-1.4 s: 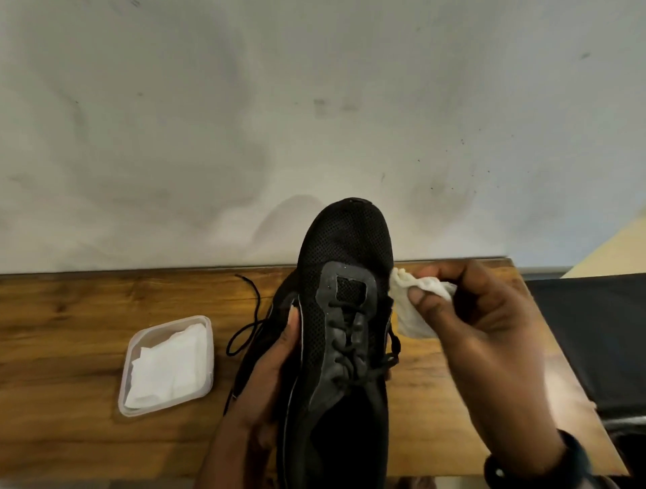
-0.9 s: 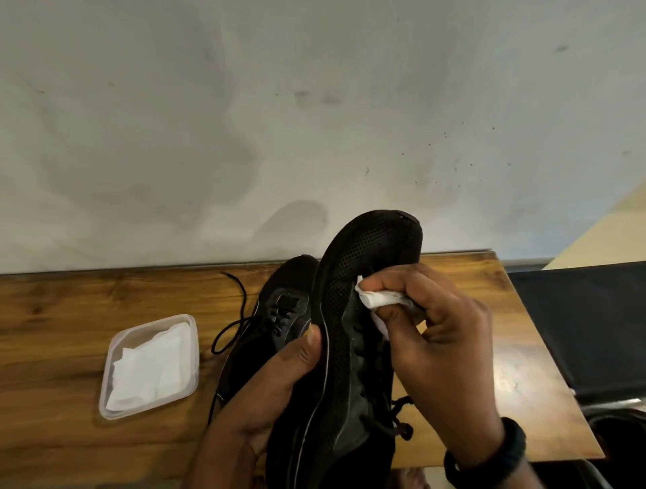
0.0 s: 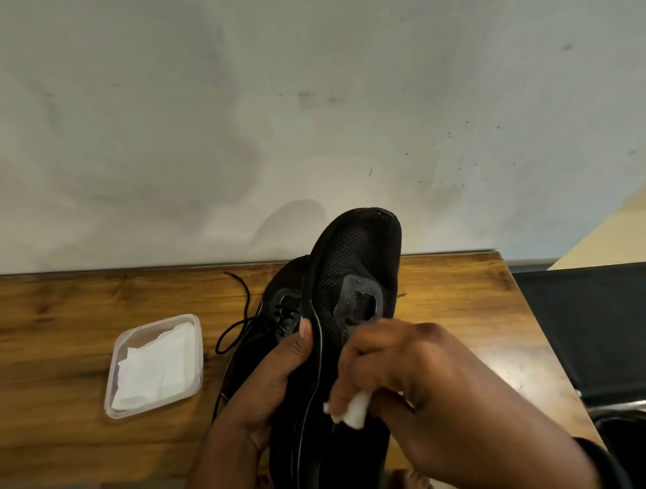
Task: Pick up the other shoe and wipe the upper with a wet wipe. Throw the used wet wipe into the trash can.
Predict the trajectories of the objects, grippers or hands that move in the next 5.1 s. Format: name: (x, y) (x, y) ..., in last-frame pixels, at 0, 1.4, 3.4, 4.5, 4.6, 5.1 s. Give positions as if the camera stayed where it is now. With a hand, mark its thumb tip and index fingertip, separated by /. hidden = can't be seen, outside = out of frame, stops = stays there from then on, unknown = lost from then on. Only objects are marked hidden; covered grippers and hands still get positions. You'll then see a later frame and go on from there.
black sneaker: (341, 338) (331, 336) (336, 338) (362, 349) stops
white wet wipe: (352, 410) (366, 356) (417, 332) (426, 322) (421, 319) (608, 334)
black shoelace: (355, 319) (340, 319) (346, 316) (376, 346) stops
left hand: (305, 320)/(350, 335) (292, 297)/(334, 318) (294, 304)/(345, 314) (347, 314)/(335, 287) (376, 315)/(362, 285) (577, 319)/(587, 309)
right hand: (373, 390)/(331, 414) (372, 357)/(339, 363) (422, 310)/(402, 306) (431, 317)/(417, 290) (430, 312)/(416, 287) (614, 323)/(590, 305)

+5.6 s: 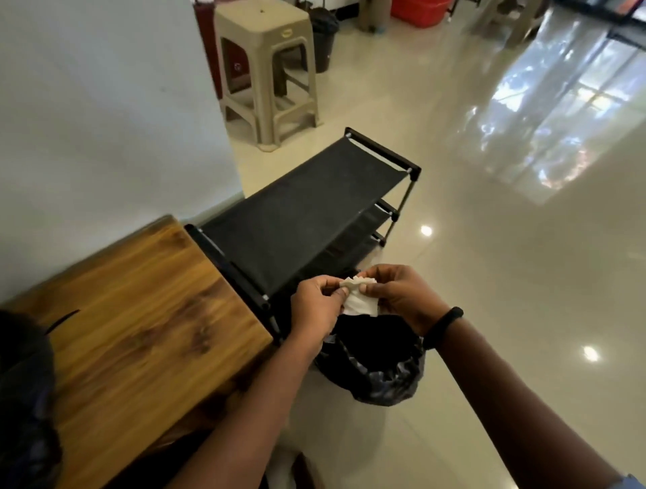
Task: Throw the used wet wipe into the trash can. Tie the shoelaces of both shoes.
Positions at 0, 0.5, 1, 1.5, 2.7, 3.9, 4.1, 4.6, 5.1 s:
white wet wipe: (359, 296) (364, 329) hidden hidden hidden hidden hidden hidden hidden
left hand: (346, 289)/(349, 287) (353, 317)/(353, 306) (359, 326)/(352, 277) (353, 312)/(325, 258) outside outside outside outside outside
right hand: (361, 291)/(357, 285) (377, 328)/(379, 311) (371, 334)/(376, 293) (339, 316)/(373, 267) outside outside outside outside outside

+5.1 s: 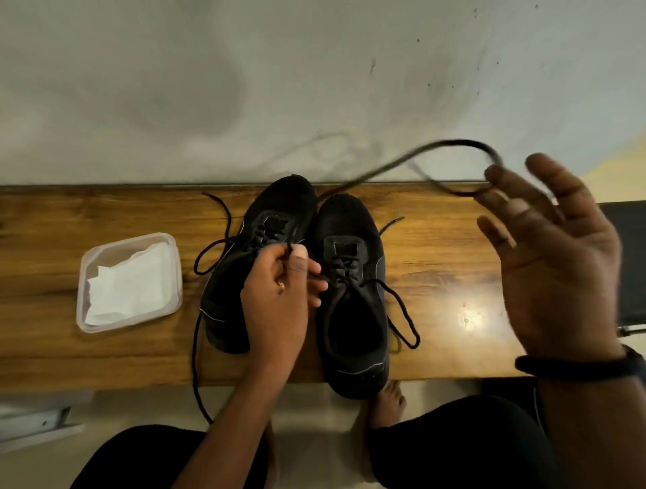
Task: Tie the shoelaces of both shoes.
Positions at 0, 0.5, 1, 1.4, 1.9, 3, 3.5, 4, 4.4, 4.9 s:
black shoelace: (345, 280) (353, 282) (359, 283) (358, 277) (353, 269) (338, 263) (336, 264) (327, 264) (348, 265) (343, 263)
left hand: (296, 249)/(301, 248) (331, 268)/(322, 261) (324, 270)/(330, 278) (327, 268)/(331, 266) (327, 268)/(335, 264) (332, 279)/(332, 268) (336, 273)/(332, 264) (327, 279)/(330, 277) (346, 277)/(343, 263) (335, 270)/(329, 256)
right hand: (512, 207)/(529, 162) (376, 287)/(380, 298) (563, 200)/(538, 208) (457, 247)/(467, 236) (366, 259)/(362, 275) (345, 264)/(335, 246) (344, 266)/(331, 227) (324, 272)/(316, 258) (361, 246)/(381, 226) (353, 265)/(336, 239)

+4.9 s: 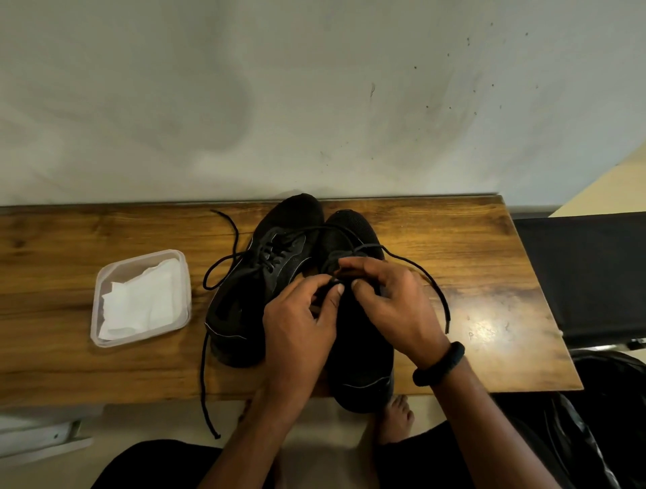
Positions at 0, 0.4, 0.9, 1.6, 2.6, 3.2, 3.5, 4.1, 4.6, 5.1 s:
black shoelace: (345, 279) (349, 278) (349, 281) (363, 283) (354, 292) (359, 296) (356, 295) (355, 301) (352, 299) (363, 285)
left hand: (338, 285)/(332, 272) (340, 282)/(336, 268) (338, 282)/(343, 279) (331, 283)/(327, 281) (207, 247)/(200, 261) (339, 296)/(338, 290) (321, 294)/(321, 290) (312, 297)/(311, 296) (314, 296)/(301, 300) (328, 257)/(343, 271)
right hand: (355, 281)/(339, 256) (348, 285)/(352, 292) (356, 284)/(351, 286) (434, 241)/(413, 253) (469, 254)/(466, 243) (377, 304)/(375, 305) (400, 294)/(401, 299) (409, 295)/(409, 301) (401, 337)/(410, 343) (409, 251)/(393, 263)

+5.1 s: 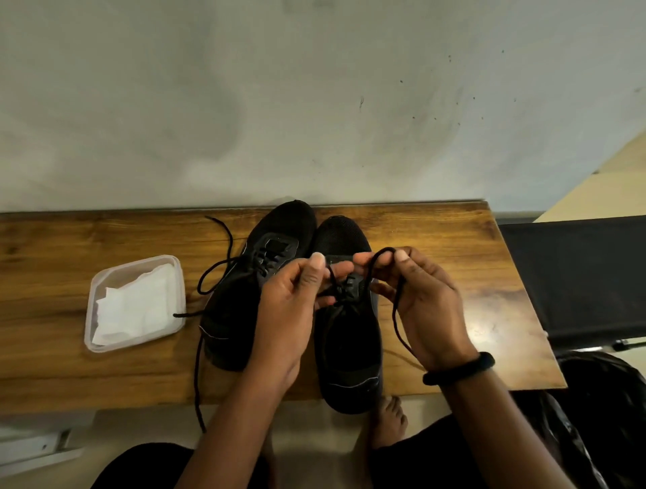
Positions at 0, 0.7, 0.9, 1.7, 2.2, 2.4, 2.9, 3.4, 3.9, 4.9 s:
black shoelace: (353, 286) (343, 277) (344, 277) (345, 276) (347, 275) (345, 273) (336, 278) (344, 287) stops
left hand: (319, 260)/(334, 273) (329, 276)/(330, 266) (333, 274)/(329, 271) (338, 280)/(334, 273) (339, 279)/(339, 274) (338, 280)/(339, 273) (333, 279)/(328, 271) (337, 275)/(330, 277) (330, 273)/(328, 275) (338, 280)/(340, 279)
right hand: (398, 254)/(383, 266) (351, 278)/(352, 268) (351, 274)/(354, 268) (356, 283)/(342, 267) (354, 256)/(347, 264) (352, 260)/(346, 267) (343, 278)/(341, 290) (347, 282)/(349, 298) (356, 280)/(362, 284) (344, 284)/(350, 293)

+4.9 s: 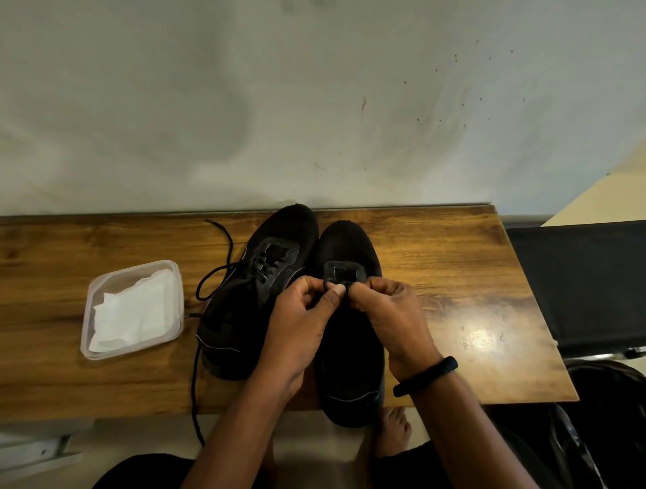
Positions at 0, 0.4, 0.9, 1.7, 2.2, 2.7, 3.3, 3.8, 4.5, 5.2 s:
black shoelace: (345, 293) (339, 293) (346, 302) (346, 313) (348, 318) (364, 321) (368, 298) (347, 301) (358, 309) (356, 312)
left hand: (339, 287)/(342, 287) (333, 285)/(333, 285) (323, 276)/(318, 281) (309, 283)/(303, 291) (315, 285)/(305, 291) (360, 322)/(360, 314) (346, 305)/(350, 297) (339, 281)/(346, 280) (351, 294)/(354, 291) (342, 301)/(344, 294)
right hand: (345, 292)/(351, 302) (337, 285)/(343, 303) (364, 318)/(379, 334) (375, 346)/(393, 360) (367, 356)/(381, 367) (418, 267)/(408, 282) (491, 241)/(467, 241) (354, 306)/(349, 320) (365, 304)/(364, 312) (369, 313)/(372, 324)

